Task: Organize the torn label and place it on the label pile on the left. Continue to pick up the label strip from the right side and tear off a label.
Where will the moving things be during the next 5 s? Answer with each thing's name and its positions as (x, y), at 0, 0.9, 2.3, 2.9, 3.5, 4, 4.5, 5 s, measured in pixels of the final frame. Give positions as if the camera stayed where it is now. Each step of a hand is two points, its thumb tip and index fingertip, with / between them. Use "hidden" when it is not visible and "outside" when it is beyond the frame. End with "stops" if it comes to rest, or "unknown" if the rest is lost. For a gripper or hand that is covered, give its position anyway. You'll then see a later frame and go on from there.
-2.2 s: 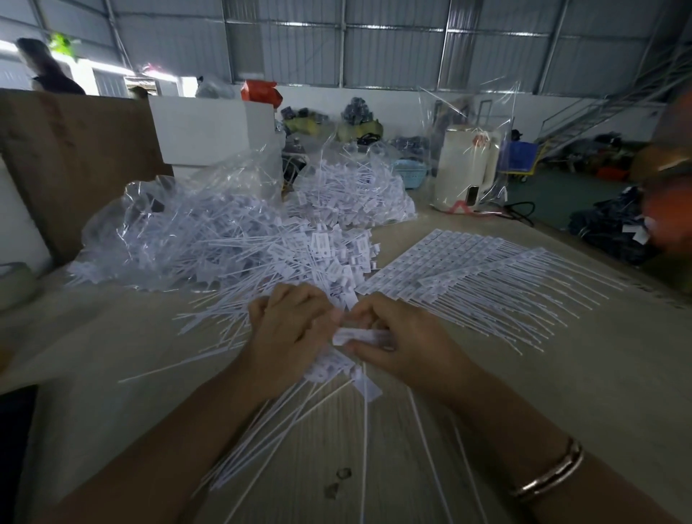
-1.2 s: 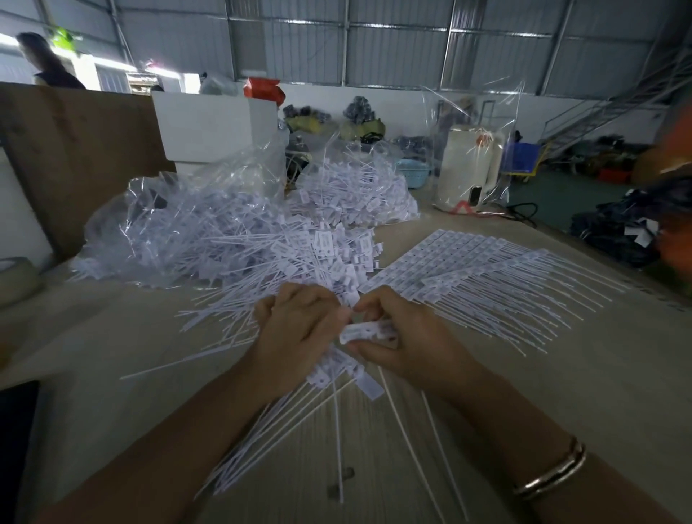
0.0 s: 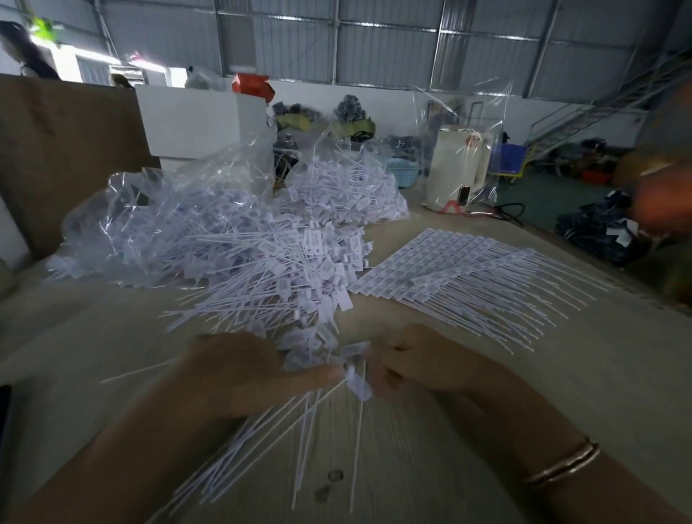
bunch of torn white labels: (311, 357) (305, 193) hidden hidden hidden hidden hidden hidden
white plastic label strip: (474, 267) (474, 267) (496, 227) (442, 301) (430, 336) (476, 365) (493, 391) (478, 380)
left hand: (341, 375)/(274, 387) (281, 227)/(281, 227) (432, 219)/(438, 227) (317, 293)/(319, 300) (312, 310)/(308, 321) (310, 326)/(311, 337) (320, 331)/(322, 343) (317, 331)/(316, 335)
right hand: (364, 348)/(378, 387) (402, 281)/(378, 307) (420, 270)/(423, 315) (368, 317)/(350, 280) (352, 293)/(329, 289) (350, 344)/(345, 322) (343, 349)/(345, 318) (349, 328)/(346, 324)

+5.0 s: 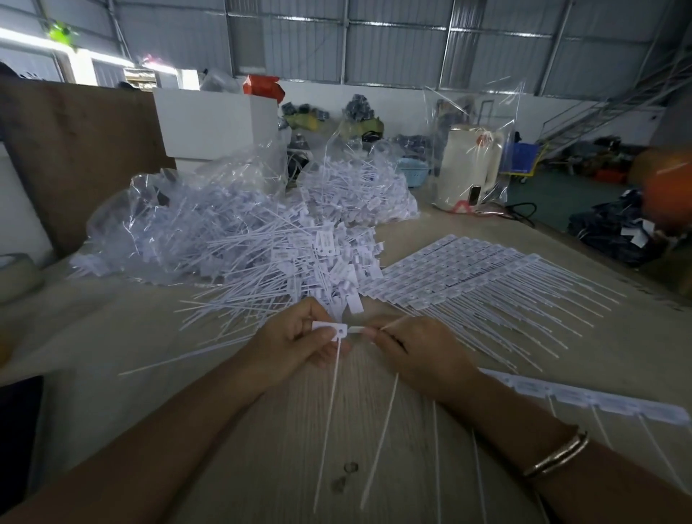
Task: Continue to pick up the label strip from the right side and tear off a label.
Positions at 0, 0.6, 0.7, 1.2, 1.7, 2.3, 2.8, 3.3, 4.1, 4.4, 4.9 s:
white plastic label strip: (492, 378) (503, 382) (502, 381) (530, 390) (487, 373) (499, 365) (407, 322) (449, 323) (454, 324) (417, 323) (445, 315)
bunch of torn white labels: hidden hidden hidden (317, 326) (316, 352) stops
left hand: (331, 329)/(330, 332) (324, 310)/(320, 300) (344, 316)/(337, 328) (320, 312)/(322, 322) (349, 316)/(346, 337) (310, 292)/(316, 304) (315, 291)/(315, 312) (302, 289)/(312, 295) (307, 291)/(313, 303) (349, 302)/(344, 324) (309, 287)/(312, 292)
right hand: (362, 326)/(360, 322) (351, 347)/(348, 311) (347, 350)/(348, 312) (389, 315)/(387, 326) (358, 345)/(368, 316) (382, 327)/(380, 329) (335, 320)/(341, 291) (377, 305)/(371, 301) (385, 298)/(380, 301) (341, 323)/(346, 298) (395, 297)/(391, 300)

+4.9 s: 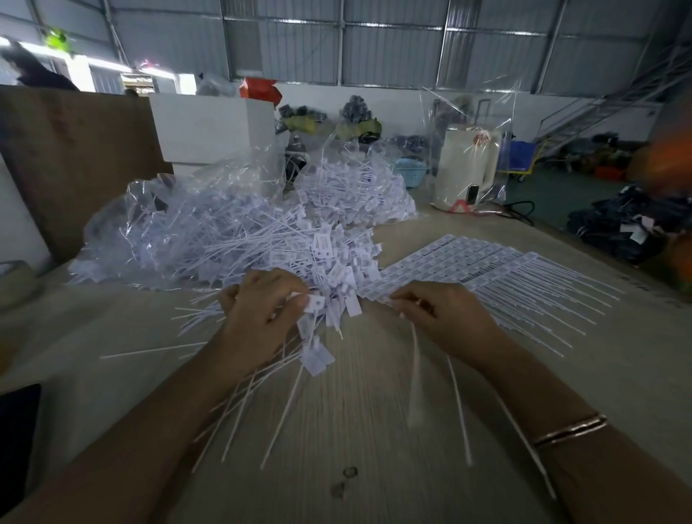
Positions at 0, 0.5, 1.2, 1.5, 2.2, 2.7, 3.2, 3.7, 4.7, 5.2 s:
white plastic label strip: (443, 317) (389, 321) (387, 321) (374, 315) (358, 313) (412, 303) hidden hidden hidden hidden
bunch of torn white labels: (314, 354) (314, 354) (314, 354) (314, 354) (314, 354) (314, 354) (314, 354) (286, 351) (296, 223) hidden
left hand: (306, 291)/(310, 295) (343, 307)/(331, 328) (343, 299)/(337, 321) (333, 305)/(334, 320) (334, 301)/(324, 333) (302, 275)/(306, 290) (282, 278)/(237, 325) (320, 372)/(314, 363) (277, 233)/(277, 213) (380, 289)/(380, 284)
right hand: (393, 299)/(389, 302) (359, 333)/(361, 308) (338, 326)/(344, 304) (360, 320)/(362, 300) (349, 321)/(346, 300) (395, 291)/(391, 303) (358, 306)/(375, 337) (311, 324)/(320, 372) (399, 288)/(367, 322) (438, 273)/(423, 271)

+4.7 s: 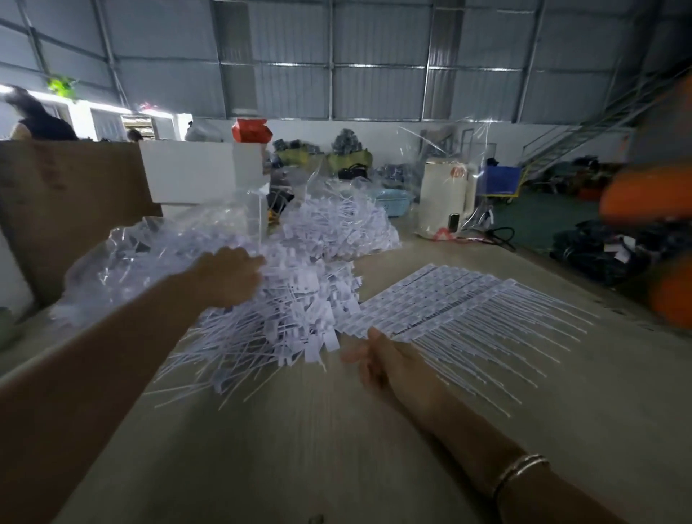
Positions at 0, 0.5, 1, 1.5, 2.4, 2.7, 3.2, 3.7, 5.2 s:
white plastic label strip: (460, 309) (460, 309) (463, 307) (512, 247) (437, 384) (441, 388) (429, 386) (442, 384) (427, 384)
left hand: (256, 272)/(257, 252) (353, 325)/(355, 320) (377, 354)/(386, 323) (344, 320)/(361, 308) (309, 355)/(305, 370) (297, 345)/(292, 365) (330, 368)/(314, 389) (317, 365)/(304, 377) (295, 346)/(303, 334)
right hand: (371, 324)/(341, 359) (410, 307)/(396, 305) (421, 319)/(411, 308) (394, 283)/(383, 272) (326, 356)/(326, 371) (343, 328)/(329, 342) (301, 392)/(308, 355) (344, 354)/(343, 376) (319, 385)/(326, 362)

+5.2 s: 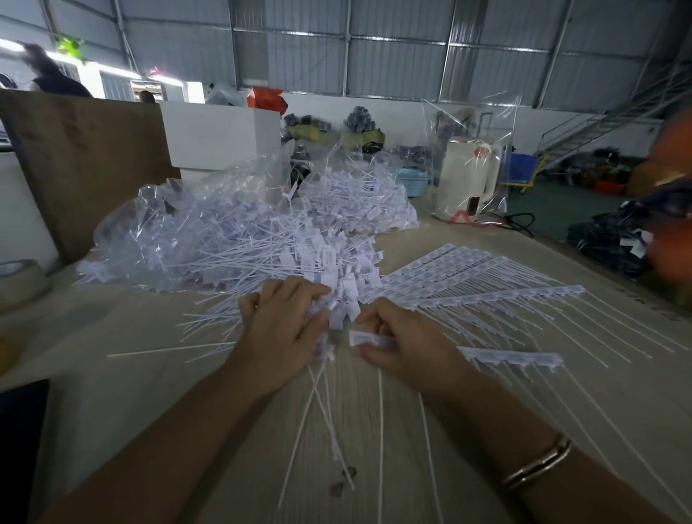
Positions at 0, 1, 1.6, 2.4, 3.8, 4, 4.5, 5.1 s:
white plastic label strip: (460, 352) (467, 334) (434, 338) (420, 341) (397, 339) (396, 335) (391, 333) (382, 329)
left hand: (328, 309)/(332, 299) (320, 311)/(319, 318) (353, 319)/(342, 337) (341, 308)/(338, 329) (346, 324)/(335, 336) (339, 317)/(331, 325) (312, 285)/(319, 288) (337, 311)/(333, 327)
right hand: (349, 349)/(357, 327) (398, 301)/(400, 324) (353, 341)/(365, 322) (338, 350)/(353, 327) (364, 343)/(362, 330) (369, 332)/(359, 329) (353, 340)/(357, 325) (366, 327)/(367, 335)

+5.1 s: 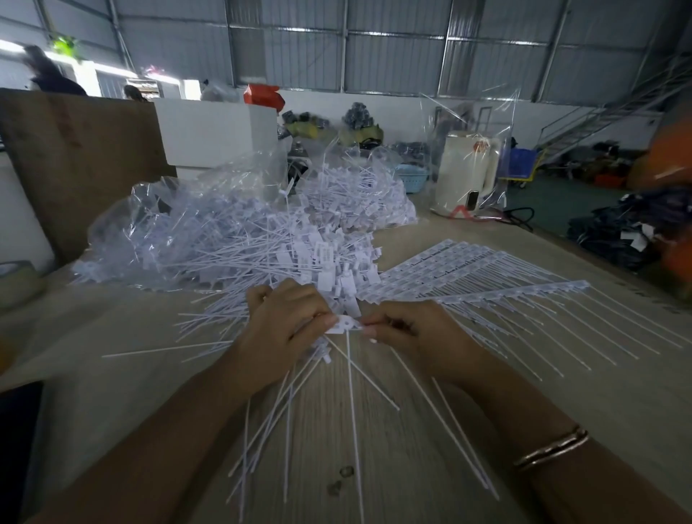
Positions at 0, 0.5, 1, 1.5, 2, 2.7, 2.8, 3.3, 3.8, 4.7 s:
white plastic label strip: (378, 326) (370, 328) (397, 320) (351, 340) hidden hidden hidden hidden hidden hidden
white plastic label strip: (502, 293) (502, 293) (502, 293) (502, 293) (499, 274) (459, 339) (460, 335) (471, 344) (486, 348) (504, 346)
left hand: (332, 309)/(328, 325) (355, 314)/(341, 349) (320, 299)/(317, 318) (330, 313)/(337, 305) (354, 352)/(363, 343) (334, 321)/(315, 347) (341, 326)/(320, 347) (343, 308)/(349, 322) (341, 322)/(334, 331) (320, 302)/(326, 314)
right hand: (362, 324)/(362, 333) (339, 334)/(346, 315) (385, 310)/(382, 328) (441, 279)/(426, 266) (449, 270)/(438, 257) (358, 355)/(351, 332) (353, 349)/(346, 333) (340, 348)/(348, 316) (376, 329)/(373, 338) (397, 322)/(393, 327)

